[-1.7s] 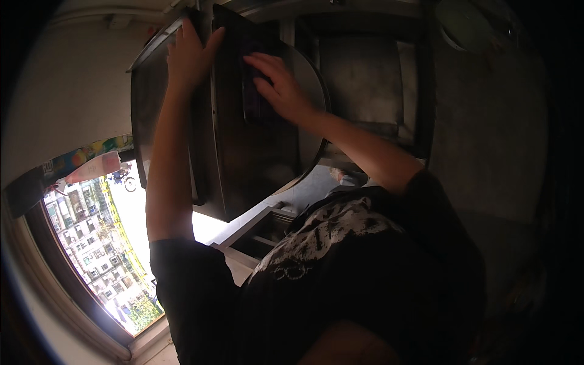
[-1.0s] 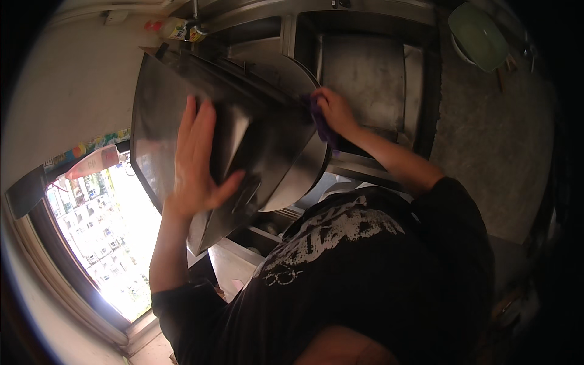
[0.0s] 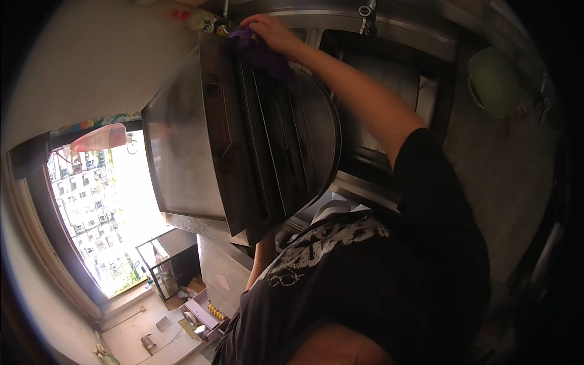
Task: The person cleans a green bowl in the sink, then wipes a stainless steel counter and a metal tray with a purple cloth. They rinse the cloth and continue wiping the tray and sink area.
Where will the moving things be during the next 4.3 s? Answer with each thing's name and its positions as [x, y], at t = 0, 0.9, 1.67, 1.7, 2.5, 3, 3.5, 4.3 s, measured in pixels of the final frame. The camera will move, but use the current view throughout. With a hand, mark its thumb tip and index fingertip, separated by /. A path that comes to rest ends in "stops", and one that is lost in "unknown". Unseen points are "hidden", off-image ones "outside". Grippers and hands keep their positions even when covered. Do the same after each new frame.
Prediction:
stainless steel steamer cabinet: [233, 141] [229, 154] [359, 239] [362, 255] [505, 284] [533, 257] [539, 241] [522, 227]
purple cloth: [260, 53] hidden hidden hidden hidden hidden hidden [457, 302]
flat metal tray: [392, 91] [392, 91] [392, 91] [392, 91] [392, 91] [392, 91] [392, 91] [373, 106]
left hand: [249, 226]/[252, 221] [235, 214]/[240, 212] [269, 128]/[279, 122] [281, 127]/[291, 121] [481, 172]/[477, 152] [503, 161]/[495, 140] [523, 148]/[521, 133] [337, 122]/[329, 115]
right hand: [250, 30]/[242, 32] [243, 86]/[235, 75] [435, 338]/[447, 320] [434, 352]/[445, 337] [475, 360]/[483, 353] unknown

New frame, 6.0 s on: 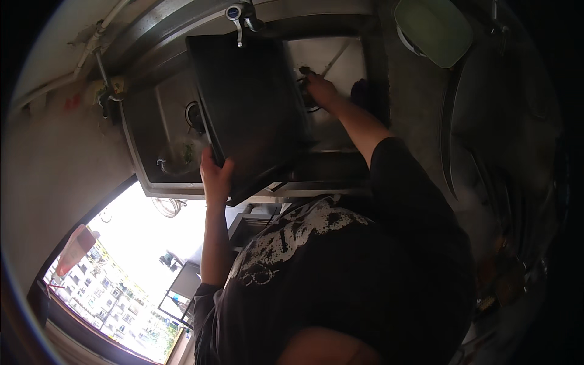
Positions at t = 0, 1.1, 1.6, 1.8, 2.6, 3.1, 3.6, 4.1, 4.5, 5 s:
flat metal tray: [251, 109] [306, 93] [277, 96] [240, 107] [227, 115] [259, 108] [302, 107] [289, 106] [272, 126] [287, 108]
steel wool scrubber: [306, 73] [303, 7] [294, 2] outside [269, 29] [220, 106] [237, 162] [330, 28] [320, 81] [315, 72]
chrome faucet handle: [240, 16] [257, 11] [254, 11] [251, 9] stops
left hand: [231, 157]/[221, 148] [274, 103]/[272, 101] [262, 109]/[251, 100] [239, 124]/[227, 113] [211, 156]/[204, 141] [238, 155]/[234, 134] [250, 161]/[229, 152] [247, 158]/[237, 149] [238, 181]/[222, 162] [260, 153]/[256, 145]
right hand: [315, 90]/[312, 88] outside [289, 1]/outside [291, 2]/outside [262, 16]/[258, 18] [263, 115]/[234, 108] [250, 161]/[235, 156] [330, 39]/[327, 20] [305, 60]/[288, 44] [281, 130]/[264, 122]

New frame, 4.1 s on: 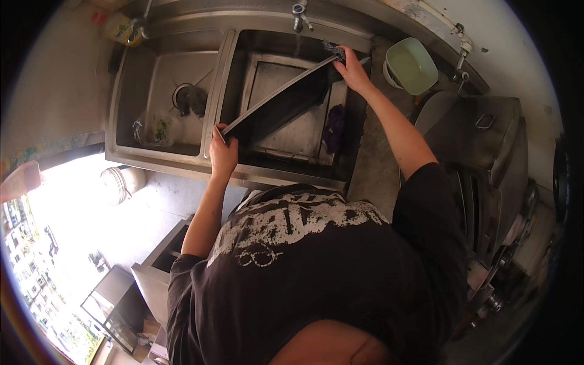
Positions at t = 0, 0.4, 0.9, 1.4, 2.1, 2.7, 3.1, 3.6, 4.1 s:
flat metal tray: [285, 102] [278, 104] [285, 102] [272, 103] [264, 98] [273, 96] [288, 118] [268, 79] [257, 71]
steel wool scrubber: [336, 55] [335, 73] [325, 73] [317, 73] [270, 77] [329, 53] [336, 57] [281, 29] [303, 95]
left hand: [232, 138]/[225, 127] [220, 153]/[209, 134] [251, 131]/[248, 124] [234, 150]/[229, 136] [227, 136]/[223, 139] [234, 134]/[230, 134] [246, 133]/[262, 122] [247, 97]/[261, 87] [242, 89]/[254, 80]
right hand: [333, 62]/[335, 49] [331, 56]/[325, 43] [282, 110]/[275, 96] [318, 57]/[312, 49] [277, 85]/[275, 71] [332, 50]/[324, 43] [336, 55]/[328, 48] [276, 35]/[279, 28] [303, 106]/[301, 103]

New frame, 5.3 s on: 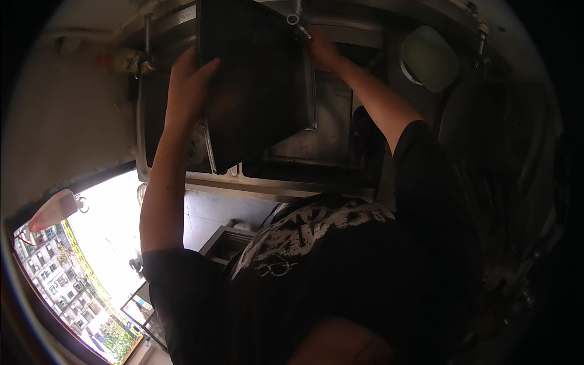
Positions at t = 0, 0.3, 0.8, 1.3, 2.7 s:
flat metal tray: [254, 87] [262, 86] [269, 85] [264, 80] [312, 87]
left hand: [216, 62]/[217, 50] [237, 45]/[238, 33] [256, 20]/[260, 11] [261, 19]/[274, 7] [284, 128]/[286, 121]
right hand: [304, 47]/[299, 34] [311, 57]/[310, 52] [321, 51]/[315, 45] [315, 71]/[309, 67] [267, 65]/[268, 59]

